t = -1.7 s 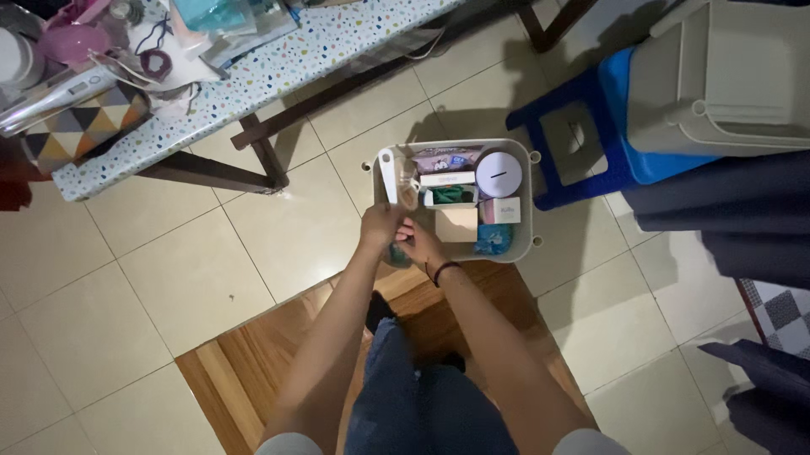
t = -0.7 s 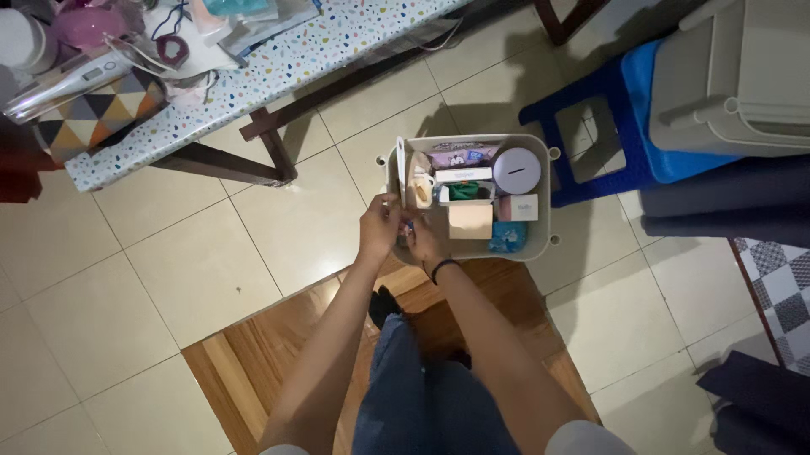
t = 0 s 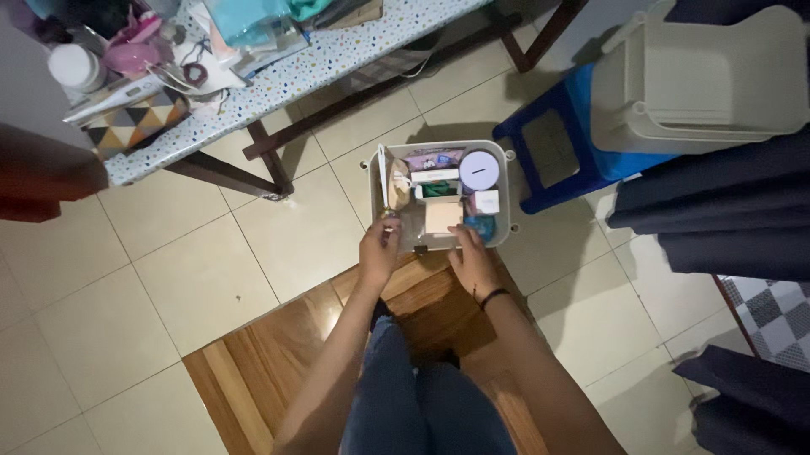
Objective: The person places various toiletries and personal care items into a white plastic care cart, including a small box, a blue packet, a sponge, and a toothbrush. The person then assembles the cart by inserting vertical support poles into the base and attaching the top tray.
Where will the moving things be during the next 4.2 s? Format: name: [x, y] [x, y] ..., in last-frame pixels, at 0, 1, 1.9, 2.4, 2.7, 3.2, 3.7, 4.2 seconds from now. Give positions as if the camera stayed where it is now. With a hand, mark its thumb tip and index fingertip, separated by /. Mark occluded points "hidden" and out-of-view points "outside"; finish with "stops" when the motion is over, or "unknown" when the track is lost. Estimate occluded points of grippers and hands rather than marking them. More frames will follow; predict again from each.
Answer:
left hand: [395, 231]/[397, 224] [346, 248]/[349, 237] [295, 186]/[299, 173] [340, 104]/[344, 95] [368, 82]/[372, 73] [407, 82]/[411, 73] [409, 85]/[417, 70] [471, 99]/[483, 85]
right hand: [451, 250]/[451, 228] [456, 265]/[465, 229] [457, 218]/[457, 188] [495, 147]/[495, 120] [522, 117]/[519, 94] [541, 113]/[537, 88] [542, 156]/[542, 129] [590, 157]/[592, 132]

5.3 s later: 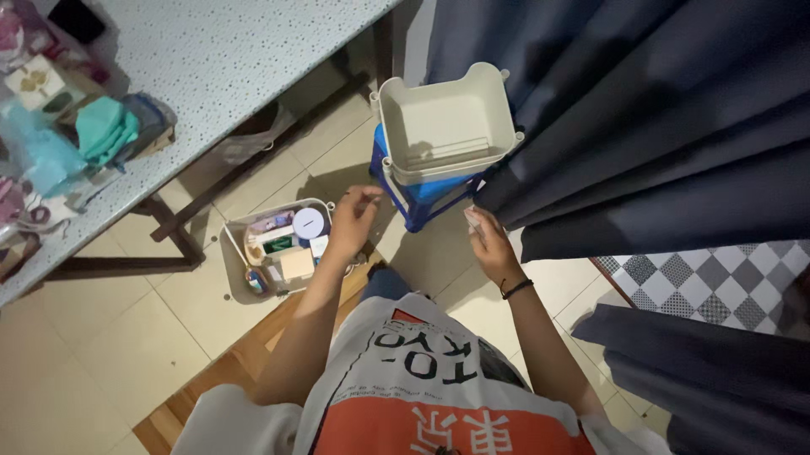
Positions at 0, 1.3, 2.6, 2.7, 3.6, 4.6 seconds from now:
left hand: [376, 203]/[379, 193] [375, 121]/[378, 115] [411, 116]/[410, 107] [412, 112]/[411, 105] [415, 128]/[413, 125] [411, 133]/[409, 128]
right hand: [473, 233]/[469, 211] [466, 148]/[475, 127] [465, 158]/[453, 139] [466, 163]/[456, 143] [467, 161]/[456, 141] [467, 157]/[461, 149]

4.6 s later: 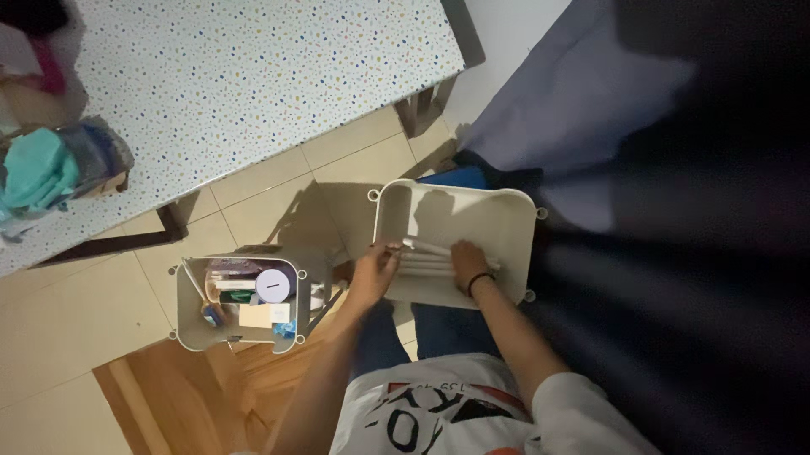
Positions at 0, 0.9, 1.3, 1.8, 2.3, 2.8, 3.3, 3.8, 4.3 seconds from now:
bundle of white support poles: [445, 258] [443, 264] [444, 264] [443, 267] [454, 228] [410, 235] [347, 264] [332, 304] [350, 352]
left hand: [395, 257]/[396, 246] [395, 253]/[398, 245] [394, 254]/[396, 245] [391, 248]/[393, 242] [373, 249]/[377, 238] [352, 255]/[355, 246] [325, 278]/[335, 264] [313, 333]/[327, 314] [339, 392]/[357, 375]
right hand: [461, 272]/[458, 258] [453, 272]/[457, 271] [455, 280]/[456, 267] [456, 283]/[458, 275] [456, 260]/[465, 246] [402, 267]/[402, 259] [327, 315]/[330, 310] [310, 359]/[312, 352] [339, 445]/[337, 414]

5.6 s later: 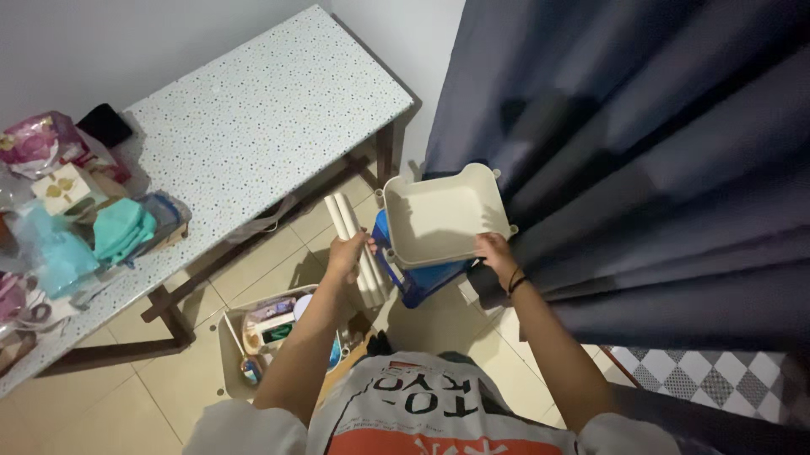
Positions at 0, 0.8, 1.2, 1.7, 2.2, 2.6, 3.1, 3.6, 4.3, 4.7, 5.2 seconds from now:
stacked cream plastic cart trays: [444, 217] [438, 228] [440, 230] [441, 232] [434, 234] [414, 226] [375, 190] [314, 154] [262, 120] [253, 109] [248, 105]
bundle of white support poles: [357, 250] [372, 223] [373, 230] [376, 232] [367, 246] [338, 240] [279, 209] [204, 170] [150, 132] [142, 118] [138, 116]
left hand: [364, 235]/[365, 232] [383, 223]/[372, 216] [384, 229]/[378, 223] [387, 232]/[378, 227] [379, 244]/[370, 239] [354, 238]/[342, 230] [297, 210]/[287, 204] [221, 168]/[211, 162] [167, 129]/[156, 125] [157, 113]/[146, 107] [154, 112]/[140, 103]
right hand: [476, 235]/[474, 237] [485, 214]/[502, 202] [488, 215]/[487, 215] [495, 217]/[495, 227] [489, 208]/[485, 211] [474, 201]/[474, 205] [446, 168]/[450, 173] [383, 127]/[388, 136] [328, 89]/[339, 102] [316, 76]/[327, 91] [306, 69]/[315, 74]

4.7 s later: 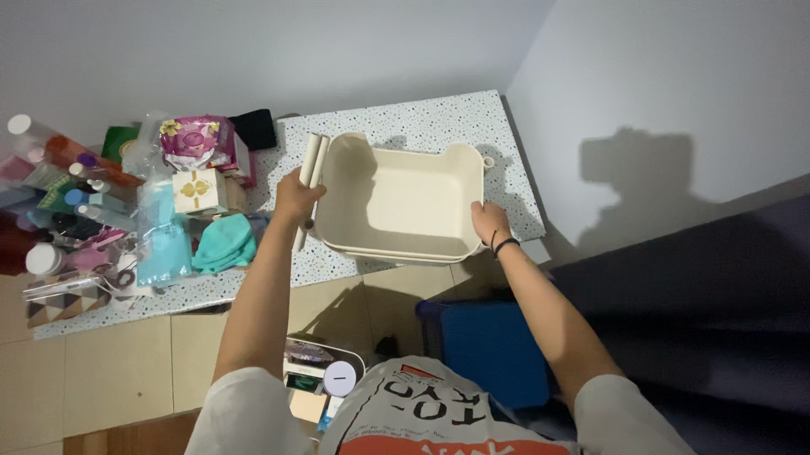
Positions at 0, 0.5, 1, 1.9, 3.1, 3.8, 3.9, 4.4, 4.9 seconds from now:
bundle of white support poles: [308, 187] [305, 185] [284, 174] [307, 315] outside outside outside outside outside
left hand: [323, 189]/[315, 177] [320, 186]/[312, 172] [301, 178]/[284, 161] [329, 309]/[319, 301] outside outside outside outside outside
right hand: [476, 204]/[477, 217] [473, 199]/[476, 202] [507, 244]/[497, 241] [494, 374]/[487, 371] outside outside outside outside outside

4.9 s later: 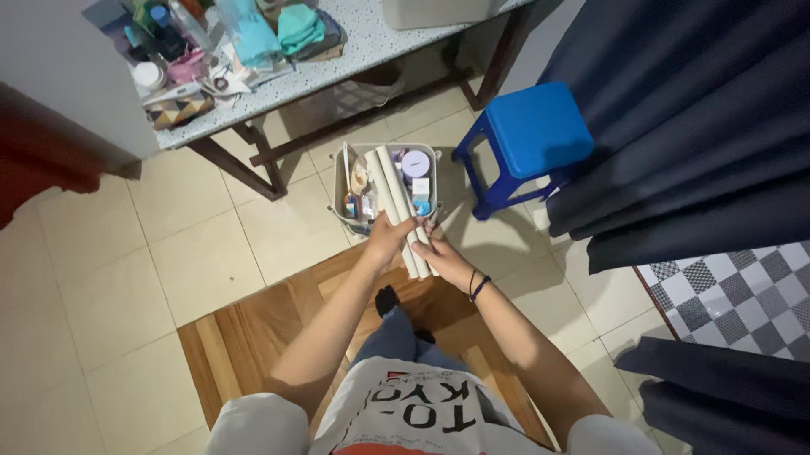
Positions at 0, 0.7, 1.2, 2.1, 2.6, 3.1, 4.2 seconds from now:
bundle of white support poles: [400, 212] [369, 225] [367, 206] [371, 185] [377, 192] [395, 201] [377, 191]
single white support pole: hidden [389, 226] [393, 207] [427, 153] [422, 167] [434, 180] [439, 180]
left hand: [417, 219]/[418, 216] [388, 233]/[390, 227] [385, 215]/[385, 205] [381, 180]/[384, 179] [382, 189]/[386, 184] [402, 214]/[402, 192] [385, 198]/[384, 186]
right hand: [416, 243]/[410, 235] [399, 253]/[399, 251] [392, 236]/[392, 239] [414, 183]/[415, 177] [419, 172]/[420, 169] [434, 184]/[433, 177] [433, 188]/[432, 183]

